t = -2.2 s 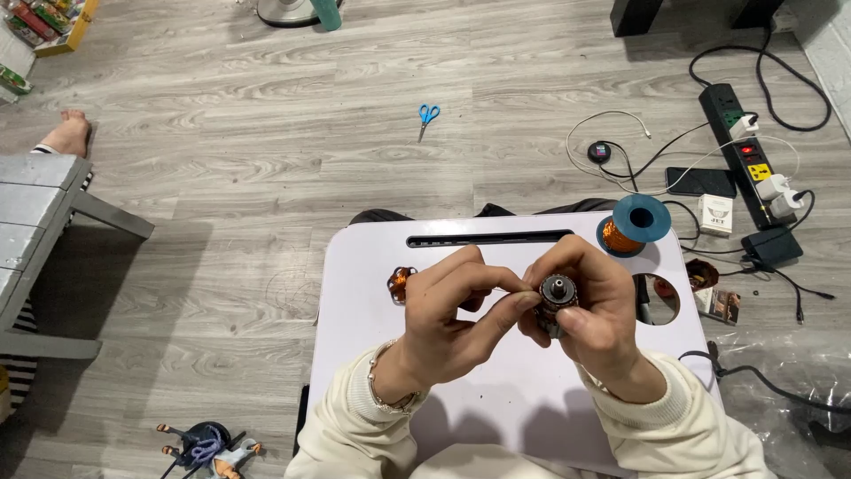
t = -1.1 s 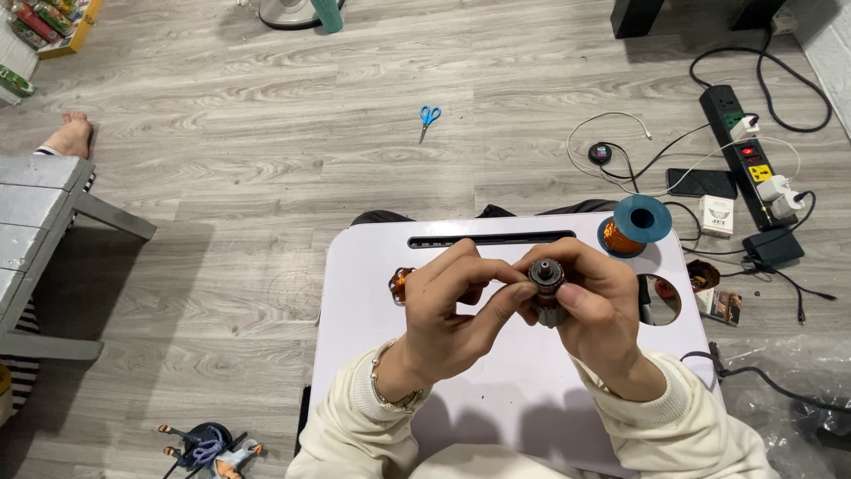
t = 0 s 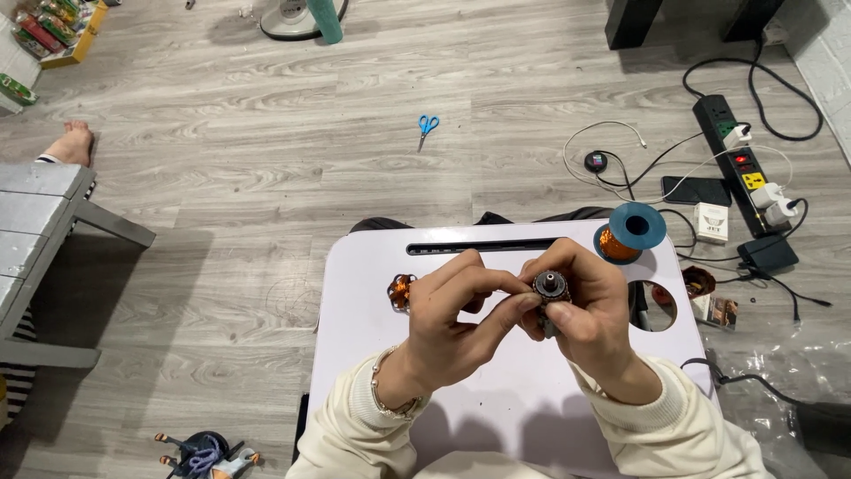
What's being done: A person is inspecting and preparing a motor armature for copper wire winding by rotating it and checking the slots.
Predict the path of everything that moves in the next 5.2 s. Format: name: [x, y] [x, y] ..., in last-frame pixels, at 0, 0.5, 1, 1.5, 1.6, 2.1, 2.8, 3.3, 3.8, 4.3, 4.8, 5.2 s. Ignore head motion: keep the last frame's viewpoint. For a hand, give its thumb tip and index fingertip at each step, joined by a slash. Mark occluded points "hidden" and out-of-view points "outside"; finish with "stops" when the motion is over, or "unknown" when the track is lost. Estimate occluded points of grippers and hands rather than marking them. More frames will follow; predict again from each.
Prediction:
metal motor armature with copper windings: [551, 295] [526, 272] [541, 289] [547, 289] [550, 289] [539, 284] [545, 281] [548, 284] [550, 292] [531, 281] [539, 279] [548, 290]
left hand: [533, 292]/[529, 290] [515, 271]/[507, 271] [522, 282]/[517, 281] [529, 287]/[524, 282] [531, 291]/[527, 286] [520, 281]/[516, 279] [527, 277]/[519, 275] [528, 279]/[521, 277] [529, 291]/[522, 288] [516, 283]/[507, 281] [528, 282]/[521, 281] [528, 287]/[520, 286]
right hand: [549, 310]/[527, 285] [529, 285]/[511, 246] [556, 287]/[517, 270] [549, 295]/[522, 274] [547, 299]/[523, 275] [524, 299]/[531, 265] [561, 280]/[526, 259] [559, 292]/[526, 270] [550, 302]/[528, 279] [534, 296]/[536, 261] [554, 281]/[533, 257] [557, 298]/[531, 273]

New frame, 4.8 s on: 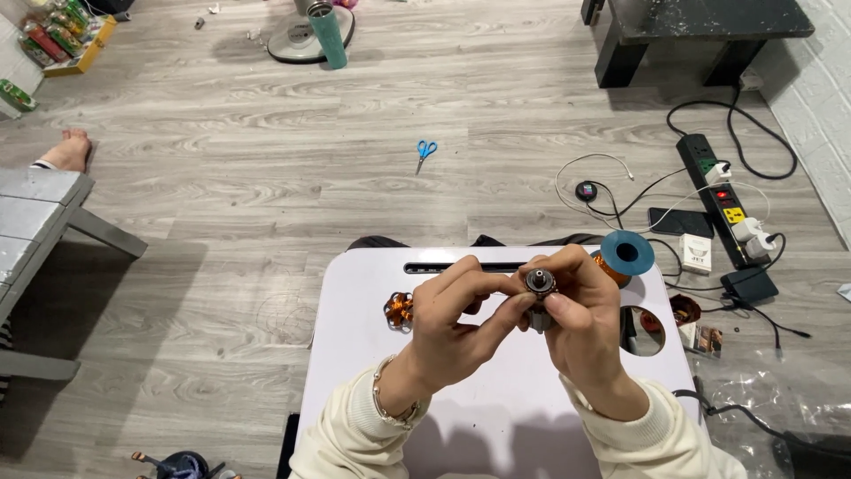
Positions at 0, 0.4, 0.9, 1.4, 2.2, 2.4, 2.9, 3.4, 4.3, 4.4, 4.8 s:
metal motor armature with copper windings: [540, 291] [548, 302] [549, 303] [548, 302] [547, 295] [549, 301] [561, 313] [535, 295] [554, 307] stops
right hand: [554, 294]/[533, 271] [556, 310]/[531, 286] [557, 311]/[536, 291] [543, 323]/[539, 282] [551, 308]/[545, 281] [554, 310]/[545, 285] [563, 322]/[547, 299] [550, 299]/[518, 276] [562, 316]/[533, 293] [561, 315]/[538, 288] [545, 316]/[545, 280]

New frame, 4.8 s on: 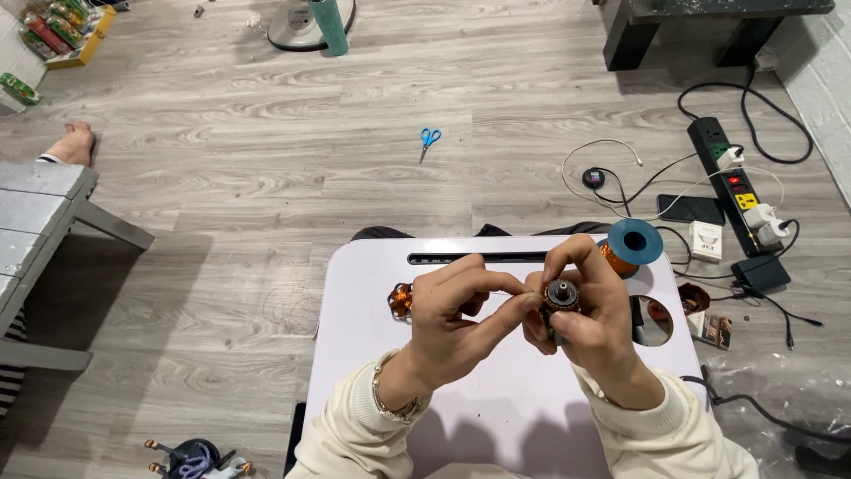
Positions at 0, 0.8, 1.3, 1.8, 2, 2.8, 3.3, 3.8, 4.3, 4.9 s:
metal motor armature with copper windings: [561, 303] [544, 289] [555, 296] [560, 305] [551, 301] [531, 272] [549, 288] [559, 296] [556, 300] [549, 295]
left hand: [533, 294]/[525, 292] [534, 289]/[529, 285] [535, 297]/[531, 293] [537, 302]/[533, 301] [532, 297]/[527, 294] [523, 277]/[514, 277] [538, 286]/[530, 284] [534, 292]/[530, 291] stops
right hand: [550, 312]/[549, 275] [559, 292]/[520, 269] [557, 306]/[526, 285] [560, 320]/[535, 306] [553, 307]/[523, 297] [520, 289]/[514, 250] [562, 292]/[530, 266] [556, 312]/[537, 284] [532, 316]/[556, 277] [564, 304]/[528, 277]

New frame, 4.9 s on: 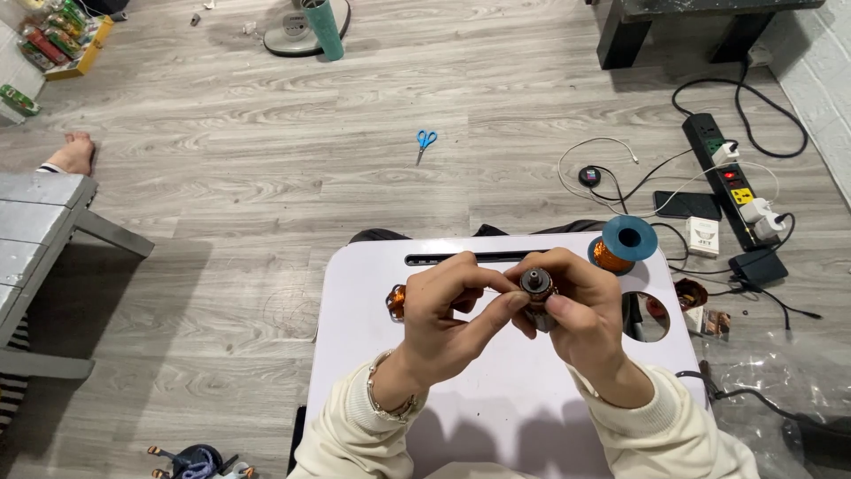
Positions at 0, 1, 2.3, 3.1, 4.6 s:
right hand: [552, 300]/[517, 274] [548, 305]/[524, 287] [536, 313]/[542, 279] [546, 301]/[522, 275] [551, 291]/[527, 265]

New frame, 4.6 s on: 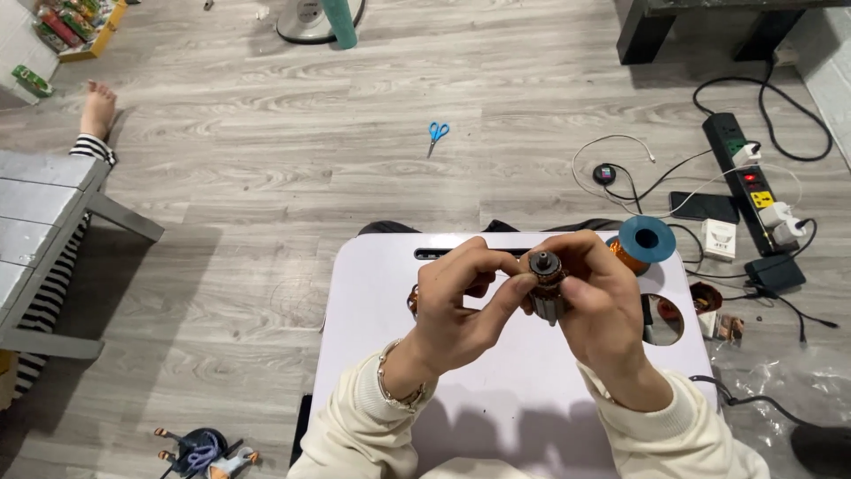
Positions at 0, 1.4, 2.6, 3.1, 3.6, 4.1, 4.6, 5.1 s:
metal motor armature with copper windings: [547, 278] [565, 280] [554, 261] [555, 282] [560, 289] [581, 293] [572, 310] [561, 324]
left hand: [531, 272]/[526, 272] [540, 290]/[537, 285] [520, 274]/[524, 270] [519, 284]/[523, 281] [529, 294]/[534, 295] [502, 278]/[510, 285] [497, 265]/[499, 268] [504, 268]/[511, 264]
right hand: [568, 283]/[543, 255] [561, 289]/[565, 266] [544, 270]/[562, 244] [555, 288]/[553, 259] [555, 294]/[560, 270] [592, 295]/[584, 269] [576, 315]/[560, 287] [545, 341]/[557, 320]

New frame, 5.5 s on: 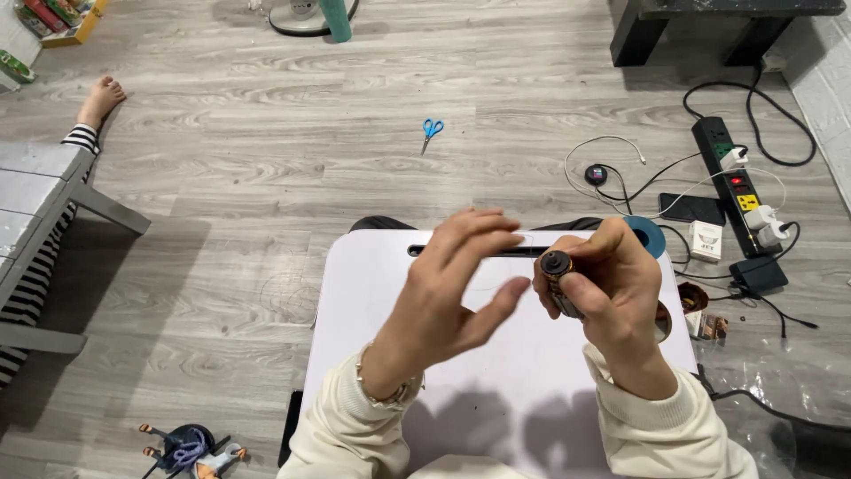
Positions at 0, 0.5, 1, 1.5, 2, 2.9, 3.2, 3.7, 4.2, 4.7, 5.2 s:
metal motor armature with copper windings: [560, 278] [556, 287] [552, 287] [544, 288] [556, 301] [558, 301] [546, 293] [550, 281] [563, 295] [552, 282] [557, 292]
left hand: [526, 276]/[525, 234] [537, 284]/[533, 278] [533, 285]/[526, 284] [533, 289]/[525, 290] [542, 303]/[532, 302] [544, 299]/[534, 298] [535, 290]/[525, 289] [544, 282]/[537, 284] [544, 289]/[536, 289] [530, 286]/[523, 275] [532, 292]/[541, 263]
right hand: [569, 274]/[576, 262] [570, 285]/[568, 271] [546, 308]/[557, 269] [554, 294]/[533, 264] [571, 302]/[538, 281] [566, 305]/[541, 278] [563, 286]/[536, 265] [564, 284]/[534, 252] [575, 301]/[553, 274] [545, 291]/[533, 236] [523, 298]/[559, 218]

